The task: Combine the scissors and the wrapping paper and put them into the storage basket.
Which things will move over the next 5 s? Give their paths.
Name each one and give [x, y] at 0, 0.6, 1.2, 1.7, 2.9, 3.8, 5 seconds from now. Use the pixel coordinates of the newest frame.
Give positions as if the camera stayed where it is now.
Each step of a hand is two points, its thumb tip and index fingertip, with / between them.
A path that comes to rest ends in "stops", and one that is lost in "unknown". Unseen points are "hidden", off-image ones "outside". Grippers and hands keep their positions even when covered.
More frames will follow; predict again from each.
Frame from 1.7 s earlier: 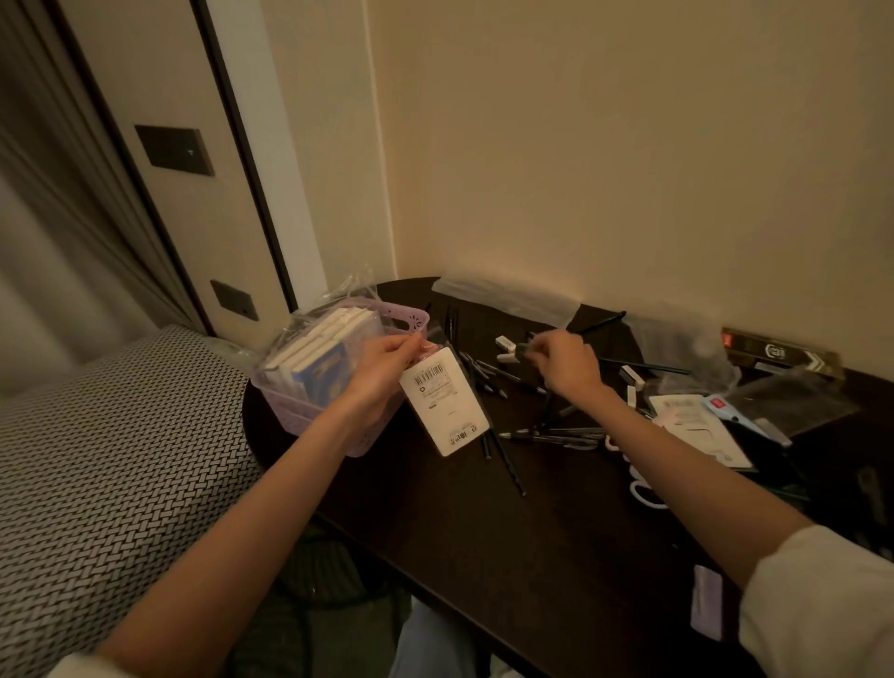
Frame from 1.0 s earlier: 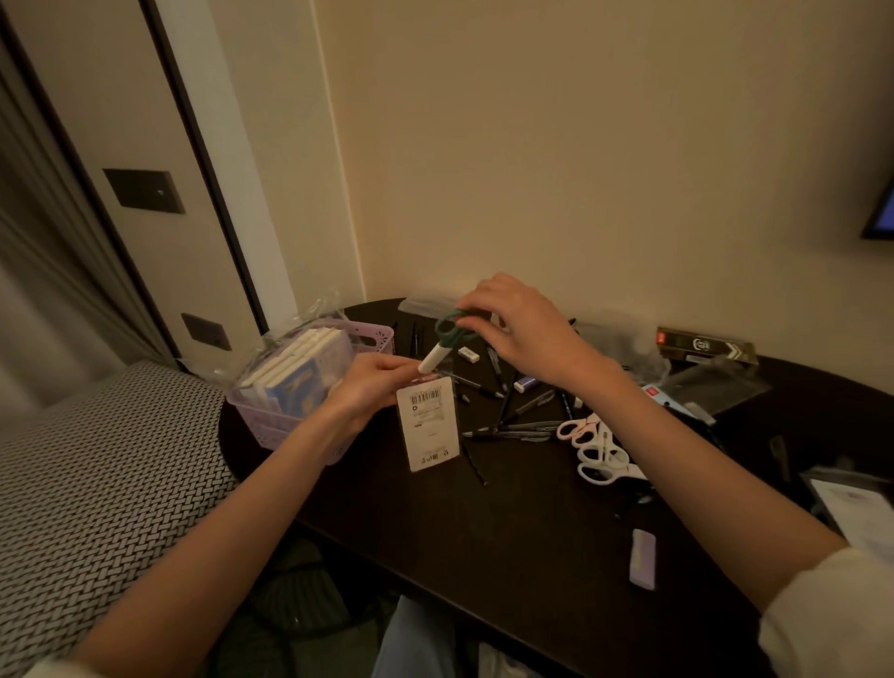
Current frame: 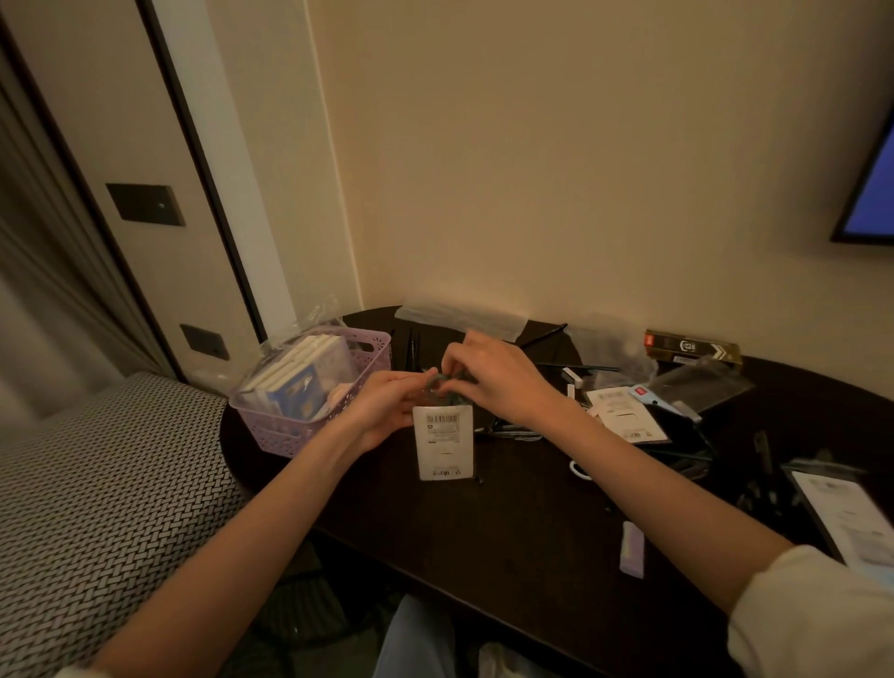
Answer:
green-handled scissors: [444, 384] hidden hidden hidden hidden [297, 336] [341, 387]
small wrapper with white barcode card: [444, 440] [435, 438] [435, 434] [436, 433] [414, 428] [295, 355] [332, 400]
left hand: [437, 378]/[446, 385] [430, 372]/[440, 379] [427, 395]/[432, 379] [407, 401]/[418, 396] [394, 394]/[394, 392] [323, 304]/[318, 300] [330, 396]/[343, 371]
right hand: [438, 382]/[444, 368] [432, 396]/[427, 388] [447, 395]/[442, 386] [462, 403]/[452, 399] [432, 392]/[428, 380] [382, 319]/[377, 305] [375, 387]/[363, 364]

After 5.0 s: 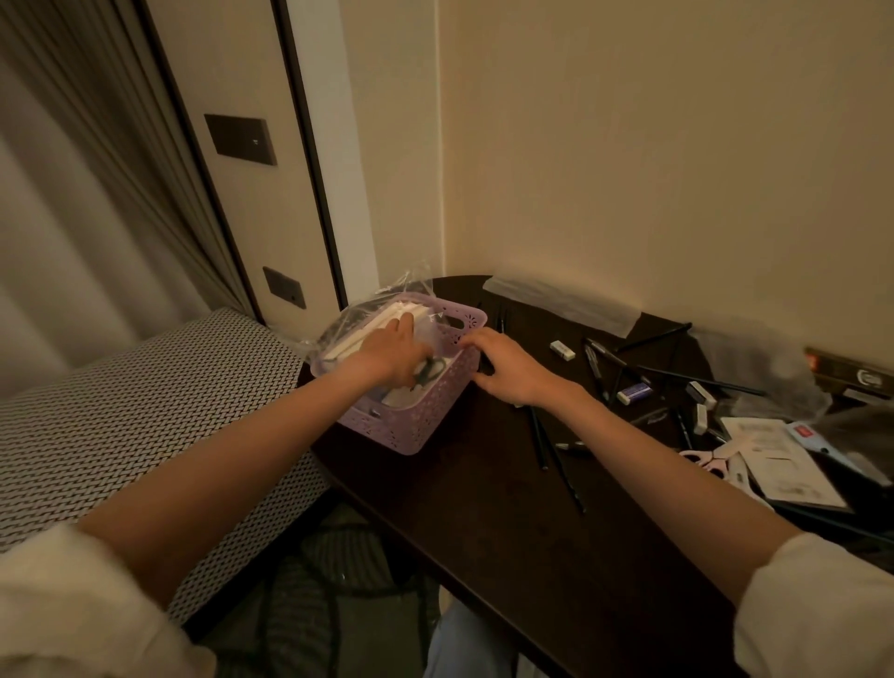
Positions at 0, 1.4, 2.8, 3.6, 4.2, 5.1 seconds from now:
small white scissors: [824, 546] [824, 546] outside outside outside outside
small wrapper with white barcode card: [782, 461] [782, 461] [783, 456] [673, 461] [654, 481] [662, 468]
left hand: [415, 377]/[430, 350] [620, 426]/[621, 404] [818, 502]/[791, 483] [630, 484]/[657, 473] [681, 520]/[663, 440] [685, 503]/[695, 424]
right hand: [468, 376]/[457, 347] [721, 499]/[732, 495] outside [892, 437]/[880, 439] [852, 442]/[837, 442] [821, 406]/[816, 413]

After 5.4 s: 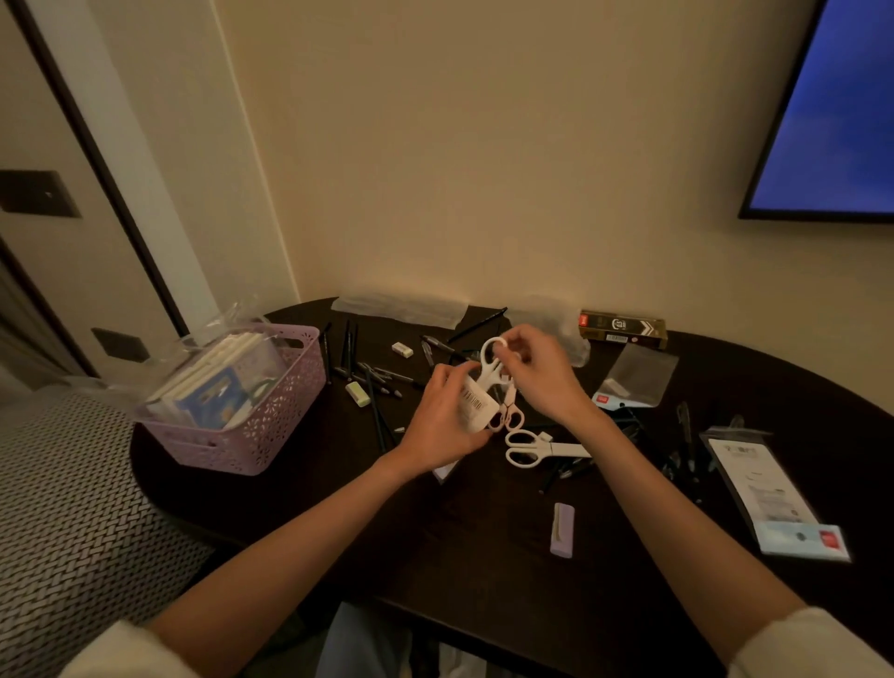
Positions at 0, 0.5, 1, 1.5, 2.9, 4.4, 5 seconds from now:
small white scissors: [490, 368] [476, 363] [449, 373] hidden hidden hidden hidden
small wrapper with white barcode card: [472, 412] [467, 407] [459, 410] [444, 413] [447, 432] [291, 364] [254, 364]
left hand: [495, 430]/[478, 364] [500, 427]/[466, 356] [490, 419]/[439, 347] [482, 418]/[418, 349] [421, 399]/[427, 385] [262, 335]/[262, 321] [229, 346]/[233, 369]
right hand: [495, 343]/[494, 343] [475, 351]/[478, 339] [450, 375]/[459, 370] [450, 396]/[449, 375] [477, 395]/[456, 391] [318, 329]/[315, 317] [296, 358]/[283, 339]

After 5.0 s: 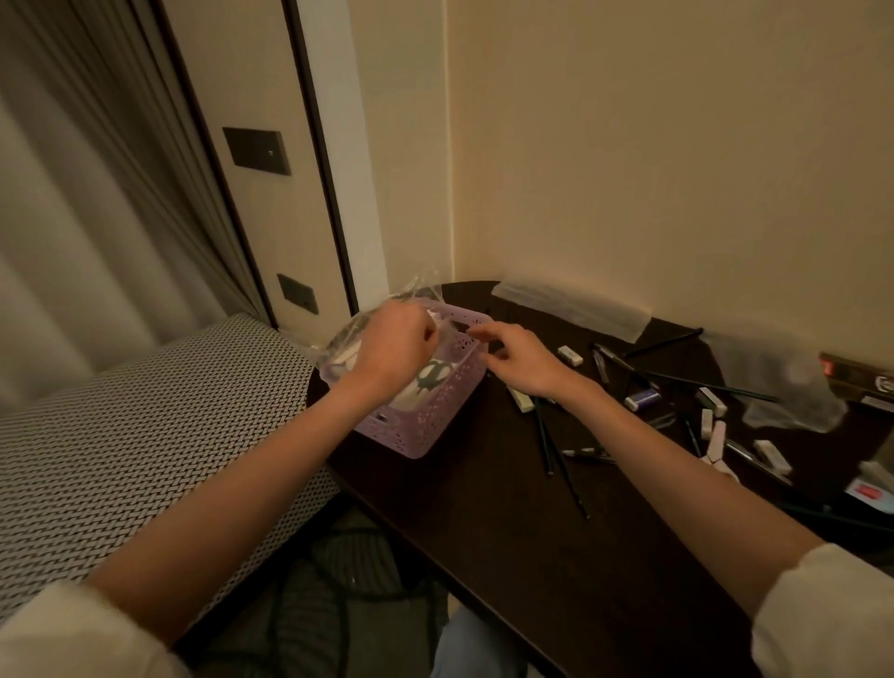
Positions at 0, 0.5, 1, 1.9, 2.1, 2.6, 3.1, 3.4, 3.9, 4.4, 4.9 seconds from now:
small wrapper with white barcode card: [436, 350] [440, 374] [436, 375] [428, 377] stops
large white scissors: [796, 556] [796, 556] [796, 556] [796, 556] [796, 556] [796, 556] [796, 556] [796, 556] [796, 556] [796, 556] [746, 534]
clear wrapper with blue header: [873, 482] [873, 482] [873, 482] [873, 482] [873, 482] outside outside outside [830, 387] [687, 414] [630, 437]
left hand: [420, 328]/[419, 353] [430, 380]/[438, 374] [453, 345]/[454, 326] [697, 495]/[704, 465] [732, 502]/[744, 477] [751, 472]/[762, 445] [781, 476]/[792, 448] [824, 474]/[830, 450] [808, 405]/[778, 417] [644, 371]/[635, 361] [630, 358]/[639, 366]
right hand: [478, 352]/[466, 328] [482, 378]/[464, 348] [542, 410]/[538, 373] [818, 531]/[804, 495] outside/[889, 489] outside [859, 498]/outside outside outside [788, 480]/[766, 475] [733, 522]/[744, 523]

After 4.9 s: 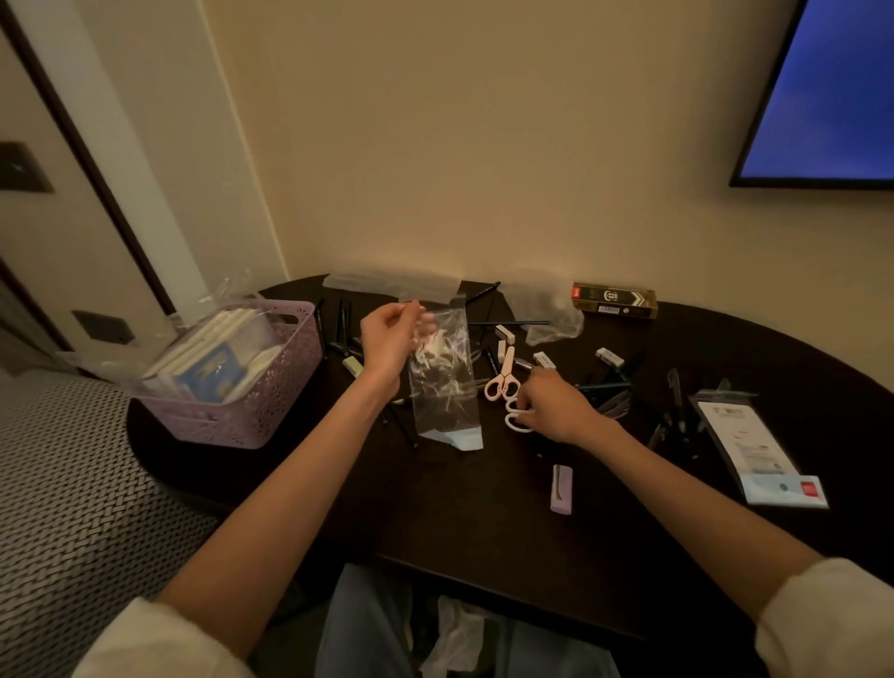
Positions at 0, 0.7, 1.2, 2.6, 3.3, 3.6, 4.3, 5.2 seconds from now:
large white scissors: [520, 415] [475, 257] [470, 270] [446, 363] [456, 381] [453, 379] [452, 385] [451, 389]
clear wrapper with blue header: [446, 375] [451, 379] [448, 386] [450, 381] [460, 392] [457, 384] [460, 398] [460, 403]
left hand: [415, 305]/[424, 311] [433, 301]/[442, 306] [440, 305]/[449, 310] [431, 309]/[440, 312] [439, 311]/[450, 316] [438, 311]/[447, 312] [414, 340]/[432, 336] [428, 336]/[410, 329]
right hand: [517, 412]/[525, 411] [489, 238]/[496, 238] [482, 246]/[491, 249] [454, 325]/[454, 336] [455, 321]/[470, 329] [465, 336]/[478, 312] [473, 339]/[460, 331] [464, 336]/[457, 331]

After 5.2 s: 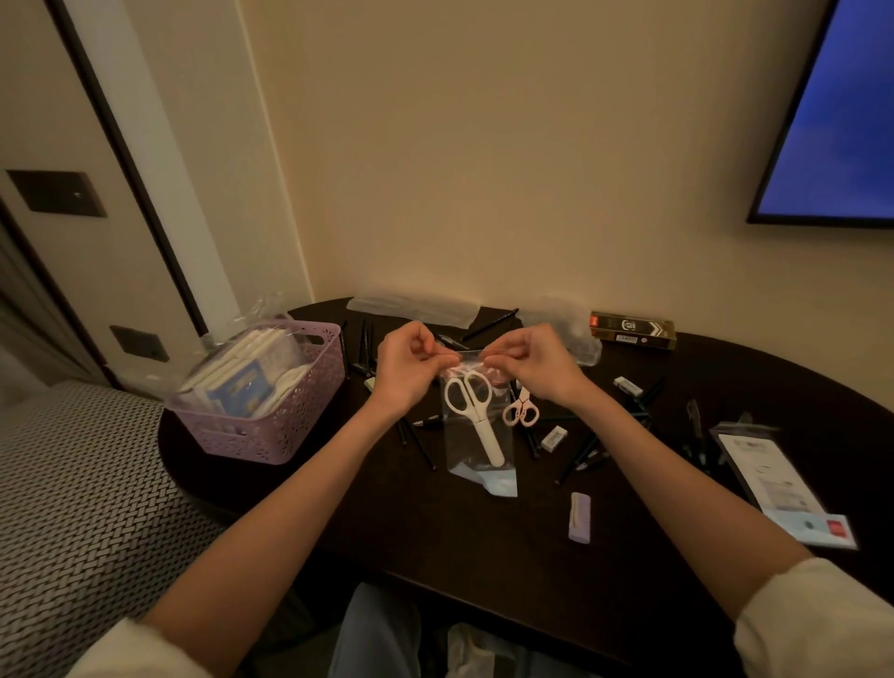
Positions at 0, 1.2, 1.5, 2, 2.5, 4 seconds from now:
large white scissors: [474, 412] [274, 318] [276, 343] [281, 368] [279, 373] hidden
clear wrapper with blue header: [479, 426] [273, 324] [275, 350] [281, 377] [281, 383] [289, 381]
left hand: [450, 360]/[434, 353] [238, 350]/[255, 356] [240, 373]/[253, 371] [254, 395]/[270, 395] [259, 387]/[269, 387] [578, 422]/[586, 402]
right hand: [486, 362]/[479, 356] [320, 269]/[323, 292] [289, 326]/[292, 324] [289, 339]/[290, 335] [304, 342]/[328, 323] [733, 430]/[723, 423]

